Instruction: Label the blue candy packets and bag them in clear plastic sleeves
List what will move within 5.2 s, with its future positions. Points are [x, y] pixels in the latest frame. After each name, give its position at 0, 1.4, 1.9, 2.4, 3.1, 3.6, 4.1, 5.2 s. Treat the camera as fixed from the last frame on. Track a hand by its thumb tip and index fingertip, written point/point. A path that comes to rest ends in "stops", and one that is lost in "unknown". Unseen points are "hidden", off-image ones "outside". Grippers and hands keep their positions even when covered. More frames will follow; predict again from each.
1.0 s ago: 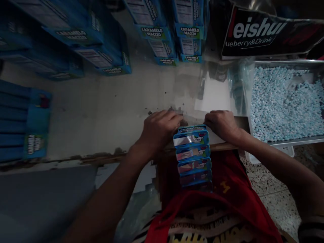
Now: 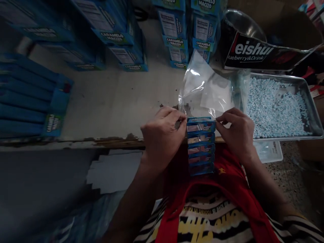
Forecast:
tray of blue candy packets: [201, 146] [199, 144] [198, 144] [197, 143] [201, 143] [197, 138] [200, 133] [202, 132]
clear plastic sleeve: [204, 89] [186, 95] [189, 97] [187, 109] [200, 137] [197, 135] [199, 133] [201, 132]
left hand: [185, 116]/[186, 120] [177, 126]/[177, 127] [180, 122]/[173, 122] [187, 134]/[186, 130] [189, 168]/[186, 175] unknown
right hand: [219, 119]/[216, 123] [211, 124]/[208, 126] [209, 123]/[209, 126] [210, 128]/[211, 132] [222, 161]/[226, 169] [221, 170]/[223, 163] [215, 167]/[214, 155] [217, 159]/[214, 157]

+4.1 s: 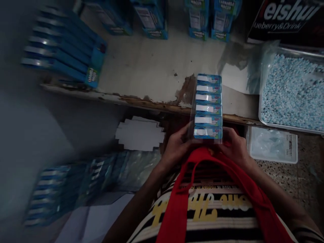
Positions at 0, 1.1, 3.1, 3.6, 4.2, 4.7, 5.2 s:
tray of blue candy packets: [208, 108] [210, 108] outside hidden hidden hidden hidden
tray of blue candy packets: [66, 51] [66, 51] [52, 44] [132, 78] [205, 109] [202, 125] [203, 120]
clear plastic sleeve: [207, 108] [209, 108] outside hidden hidden hidden hidden
clear plastic sleeve: hidden hidden hidden hidden [240, 68] [234, 67] [227, 57]
left hand: [202, 138]/[198, 122] [201, 135]/[198, 117] [88, 61]/[26, 50] unknown
right hand: [216, 141]/[217, 130] [220, 135]/[217, 133] [243, 39]/[244, 41] [243, 95]/[239, 93] [247, 89]/[243, 91] [241, 72]/[240, 76] [218, 66]/[217, 75]

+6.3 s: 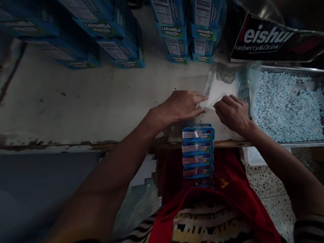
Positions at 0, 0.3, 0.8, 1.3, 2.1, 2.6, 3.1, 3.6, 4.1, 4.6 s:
tray of blue candy packets: [198, 155] [198, 155] [198, 155] [198, 155] [198, 155] [197, 155] [197, 154] [197, 152] [195, 149] [194, 142]
clear plastic sleeve: [215, 91] [200, 44] [195, 86] [193, 88] [196, 94] [194, 88] [183, 92] [191, 105] [192, 140] [193, 145]
left hand: [203, 104]/[208, 95] [207, 70]/[207, 60] [191, 111]/[199, 98] [188, 106]/[189, 109] [175, 119]/[175, 125] [170, 127]/[174, 129] unknown
right hand: [217, 104]/[217, 109] [213, 59]/[212, 69] [208, 101]/[203, 100] [204, 107]/[205, 109] [215, 119]/[212, 124] [216, 129]/[212, 134] [213, 133]/[208, 134] [213, 142]/[209, 148] [220, 171]/[220, 177] [212, 176]/[209, 160]

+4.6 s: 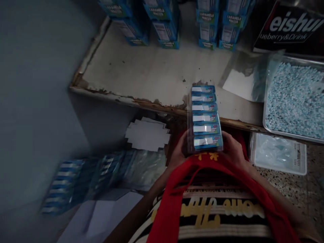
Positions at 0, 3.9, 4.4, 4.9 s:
tray of blue candy packets: [205, 119] hidden [89, 53] [89, 53]
tray of blue candy packets: hidden [134, 43] [197, 108] [197, 125]
clear plastic sleeve: [204, 119] hidden [89, 55] [89, 55]
clear plastic sleeve: hidden hidden [240, 76] [236, 58]
left hand: [200, 152]/[190, 129] [161, 90]/[123, 53] [182, 126]/[178, 114] [191, 139]/[196, 132]
right hand: [215, 148]/[215, 133] [245, 98]/[242, 99] [244, 94]/[244, 94] [249, 66]/[245, 71]

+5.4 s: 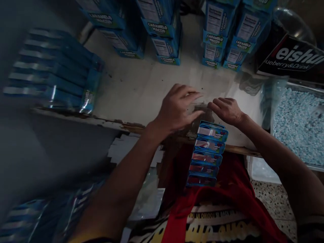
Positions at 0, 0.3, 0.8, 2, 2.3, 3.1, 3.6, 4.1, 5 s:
clear plastic sleeve: [215, 91] [214, 95] [215, 99] [213, 102] [216, 91] [205, 95] [207, 95] [202, 98] [218, 130]
left hand: [200, 111]/[199, 102] [206, 112]/[207, 108] [201, 114]/[209, 112] [191, 121]/[190, 125] [193, 125]/[193, 128] [186, 142]/[184, 143] [186, 133]/[188, 134] [187, 137]/[187, 138] unknown
right hand: [213, 105]/[210, 109] [218, 110]/[214, 113] [218, 116]/[216, 119] [226, 125]/[222, 126] [229, 132]/[225, 134] [223, 151]/[217, 148] [225, 136]/[223, 137] [223, 140]/[218, 143] [234, 152]/[230, 151]

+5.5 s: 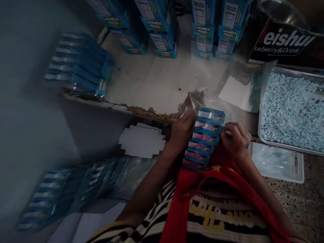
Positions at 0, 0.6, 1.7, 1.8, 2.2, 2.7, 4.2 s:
tray of blue candy packets: [204, 139] [204, 139] [206, 138] [204, 138] [199, 136] [193, 133] [188, 135]
clear plastic sleeve: [205, 107] [205, 107] [221, 91] [220, 96] [216, 90] [208, 88] [191, 127]
left hand: [196, 122]/[196, 123] [190, 126]/[193, 123] [192, 130]/[196, 128] [192, 128]/[194, 126] [190, 125]/[189, 118] [187, 125]/[190, 124] [182, 155]/[183, 145]
right hand: [224, 127]/[222, 130] [221, 135]/[217, 134] [243, 39]/[250, 48] [271, 30]/[272, 40] [218, 139]/[224, 131] [213, 130]/[211, 123] [209, 162]/[210, 158]

